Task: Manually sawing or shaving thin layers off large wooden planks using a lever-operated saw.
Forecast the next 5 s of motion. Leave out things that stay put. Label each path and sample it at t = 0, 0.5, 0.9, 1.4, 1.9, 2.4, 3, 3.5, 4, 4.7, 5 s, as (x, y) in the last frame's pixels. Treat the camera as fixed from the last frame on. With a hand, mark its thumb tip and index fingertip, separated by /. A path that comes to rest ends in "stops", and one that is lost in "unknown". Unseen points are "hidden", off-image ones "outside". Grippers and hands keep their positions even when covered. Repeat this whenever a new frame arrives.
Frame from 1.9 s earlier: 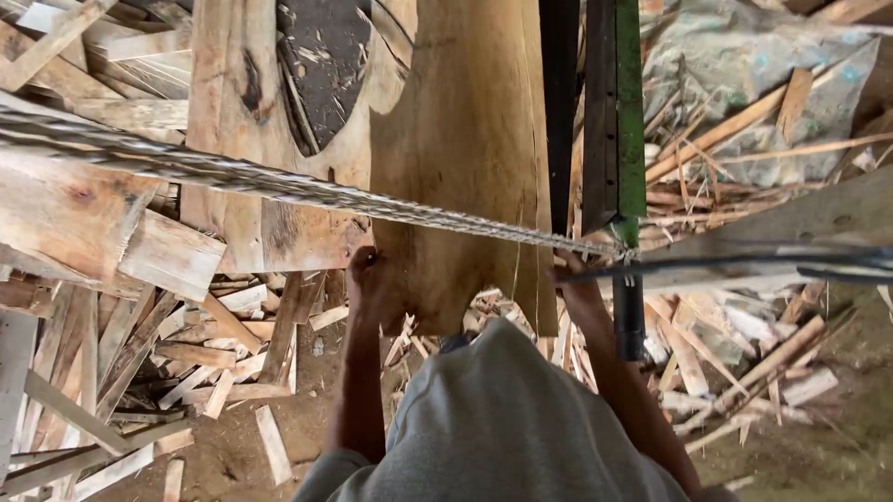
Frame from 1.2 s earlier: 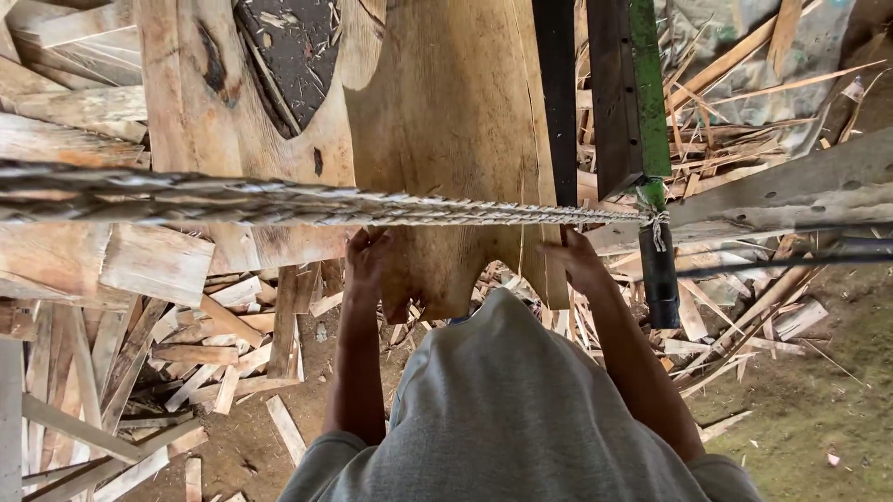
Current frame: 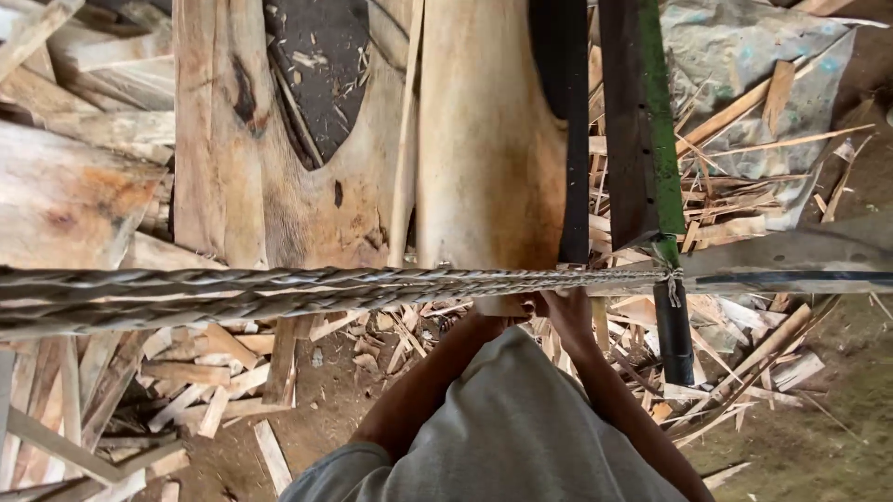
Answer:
long pale wood veneer sheet: (488, 146) (501, 152) (517, 150) (504, 156) (507, 175) (507, 171) (513, 171) (518, 156) (521, 146) (524, 147) (521, 135)
green lever blade with black handle: (642, 153) (642, 153) (642, 153) (628, 145) (624, 134) (614, 139) (634, 139) (622, 150) (625, 152) (634, 151) (607, 159)
left hand: (500, 302)/(495, 293) (413, 286)/(438, 281) (392, 268)/(424, 266) (404, 262)/(437, 255) (437, 266)/(448, 263) (454, 278)/(456, 276) (457, 270)/(455, 264) (465, 234)/(462, 237) (473, 196)/(467, 195) (473, 191)/(469, 191) (475, 188)/(465, 185)
right hand: (540, 282)/(560, 265) (586, 282)/(581, 281) (603, 297)/(596, 294) (650, 310)/(633, 303) (642, 317)/(650, 308) (629, 320)/(639, 308) (639, 317)/(651, 305) (618, 325)/(630, 317) (619, 320)/(641, 297) (630, 318)/(648, 307) (588, 328)/(605, 321)

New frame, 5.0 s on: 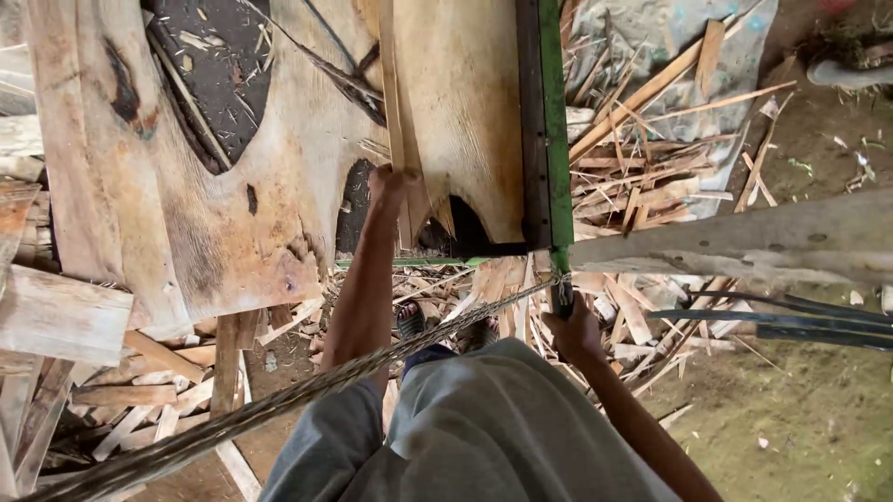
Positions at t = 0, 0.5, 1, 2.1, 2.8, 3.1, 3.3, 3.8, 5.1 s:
long pale wood veneer sheet: (456, 112) (425, 125) (433, 123) (425, 164) (434, 178) (434, 171) (438, 167) (438, 192) (454, 166)
green lever blade with black handle: (544, 146) (560, 178) (560, 178) (560, 178) (560, 178) (551, 186) (553, 178) (562, 167) (568, 147)
left hand: (413, 176)/(403, 172) (385, 237)/(380, 229) (387, 249)/(371, 226) (401, 253)/(393, 225) (397, 258)/(391, 226) (399, 263)/(396, 235) (393, 256)/(396, 245) (365, 286)/(382, 258) (420, 239)/(417, 204)
right hand: (543, 318)/(560, 307) (565, 306)/(552, 294) (494, 302)/(501, 279) (477, 354)/(480, 330) (556, 356)/(558, 331) (583, 354)/(603, 322) (585, 343)/(588, 313) (497, 295)/(511, 288) (579, 339)/(591, 312)

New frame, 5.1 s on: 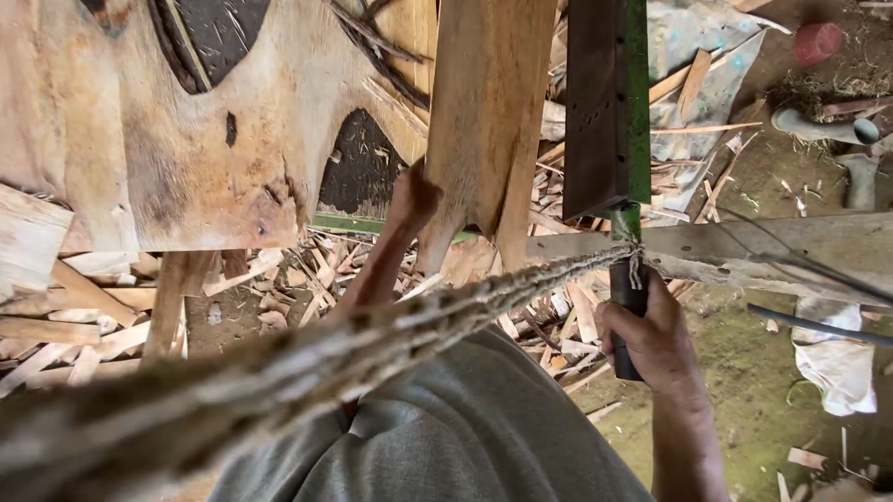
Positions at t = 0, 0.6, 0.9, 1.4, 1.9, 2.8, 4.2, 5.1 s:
long pale wood veneer sheet: (484, 125) (500, 116) (498, 118) (494, 109) (497, 84) (513, 73) (442, 112) (398, 114)
green lever blade with black handle: (608, 125) (588, 127) (604, 125) (600, 122) (605, 119) (595, 114) (590, 157) (591, 157)
left hand: (434, 195)/(437, 158) (446, 195)/(449, 165) (447, 192)/(450, 171) (443, 178)/(449, 160) (447, 154)/(457, 133) (464, 112)/(475, 99) (395, 149)/(399, 137) (369, 115)/(379, 119)
right hand: (596, 309)/(608, 287) (568, 302)/(587, 287) (587, 307)/(606, 288) (581, 303)/(598, 291) (591, 307)/(607, 298) (576, 295)/(597, 288) (582, 304)/(612, 296) (494, 305)/(492, 304)

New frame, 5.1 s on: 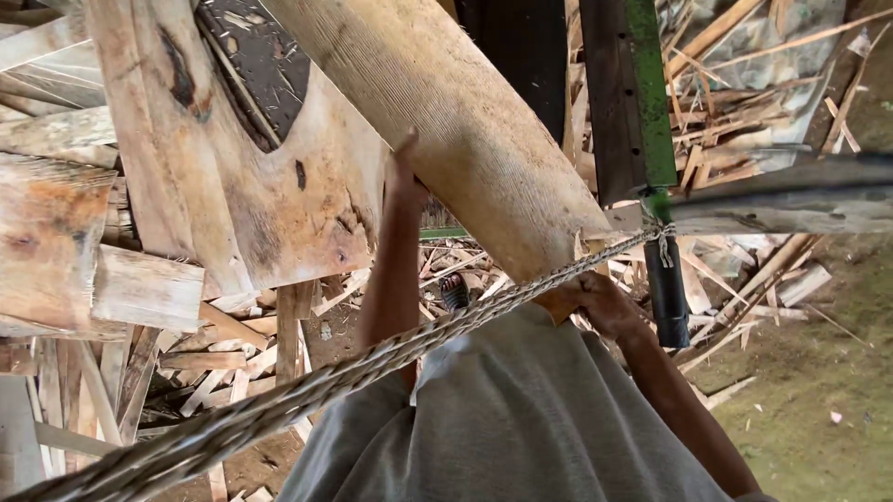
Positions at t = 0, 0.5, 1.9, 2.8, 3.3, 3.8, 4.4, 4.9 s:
long pale wood veneer sheet: (440, 125) (340, 112) (336, 139) (486, 137) (499, 123) (516, 98) (536, 89) (530, 96)
green lever blade with black handle: (632, 119) (632, 119) (627, 129) (624, 121) (626, 112) (618, 106) (624, 105) (638, 107)
left hand: (414, 134)/(424, 134) (379, 161)/(371, 141) (411, 159)/(415, 178) (448, 160)/(440, 146) (497, 224)/(488, 206) (486, 147)/(490, 130) (494, 112)/(501, 95) (494, 110)/(503, 94)
right hand: (563, 290)/(561, 290) (575, 253)/(580, 235) (635, 284)/(663, 251) (625, 281)/(649, 258) (626, 286)/(650, 264) (625, 277)/(647, 253) (624, 274)/(646, 249) (647, 269)/(665, 254)

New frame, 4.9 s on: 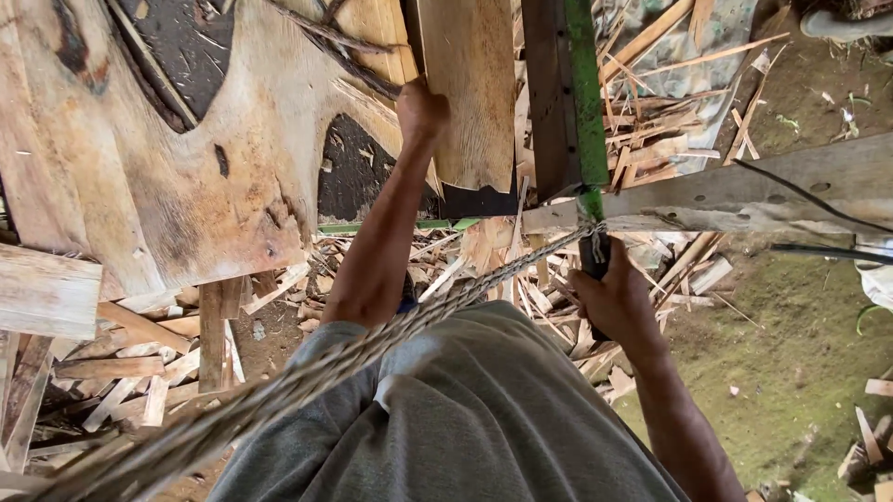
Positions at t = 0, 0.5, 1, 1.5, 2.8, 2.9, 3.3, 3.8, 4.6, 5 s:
long pale wood veneer sheet: (467, 91) (465, 94) (417, 59) (298, 38) (163, 95) (179, 104) (230, 103) (283, 84) (307, 85) (304, 78)
green lever blade with black handle: (567, 112) (539, 118) (542, 86) (559, 72) (572, 95) (572, 101) (584, 114) (575, 137) (597, 158) (585, 144)
left hand: (430, 102)/(440, 85) (427, 105)/(429, 95) (382, 175)/(372, 159) (272, 163)/(281, 161) (67, 193)/(81, 182) (60, 190)/(72, 170) (154, 158)/(148, 151) (268, 134)/(278, 122) (467, 107)/(469, 109) (468, 107)/(475, 106)
right hand: (571, 274)/(589, 258) (536, 275)/(553, 268) (548, 286)/(568, 277) (559, 290)/(588, 279) (571, 289)/(590, 284) (573, 286)/(588, 284) (580, 286)/(593, 285) (571, 278)/(594, 269) (588, 269)/(613, 261) (579, 269)/(601, 262)

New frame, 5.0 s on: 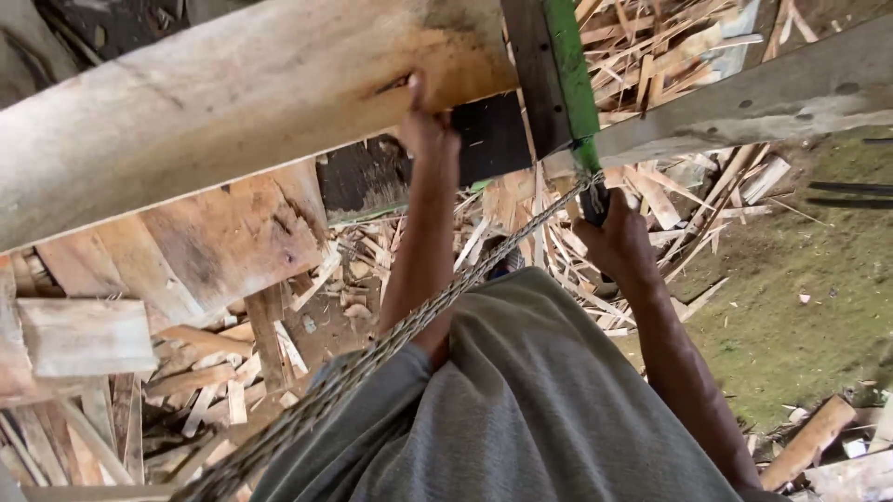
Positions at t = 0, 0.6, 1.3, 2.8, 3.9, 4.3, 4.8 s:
long pale wood veneer sheet: (244, 98) (250, 107) (244, 94) (234, 108) (161, 192) (190, 233) outside
green lever blade with black handle: (553, 84) (543, 72) (526, 81) (530, 74) (265, 189) (301, 276) (301, 276)
left hand: (422, 78)/(429, 74) (412, 84)/(411, 90) (420, 79)/(422, 76) (381, 105)/(382, 110) (332, 195)/(330, 191) (325, 270)/(326, 261) outside/(59, 438)
right hand: (578, 221)/(601, 207) (584, 216)/(608, 202) (578, 218)/(604, 201) (596, 226)/(623, 217) (532, 249)/(548, 219) (449, 220)/(452, 195) (179, 332)/(171, 307)

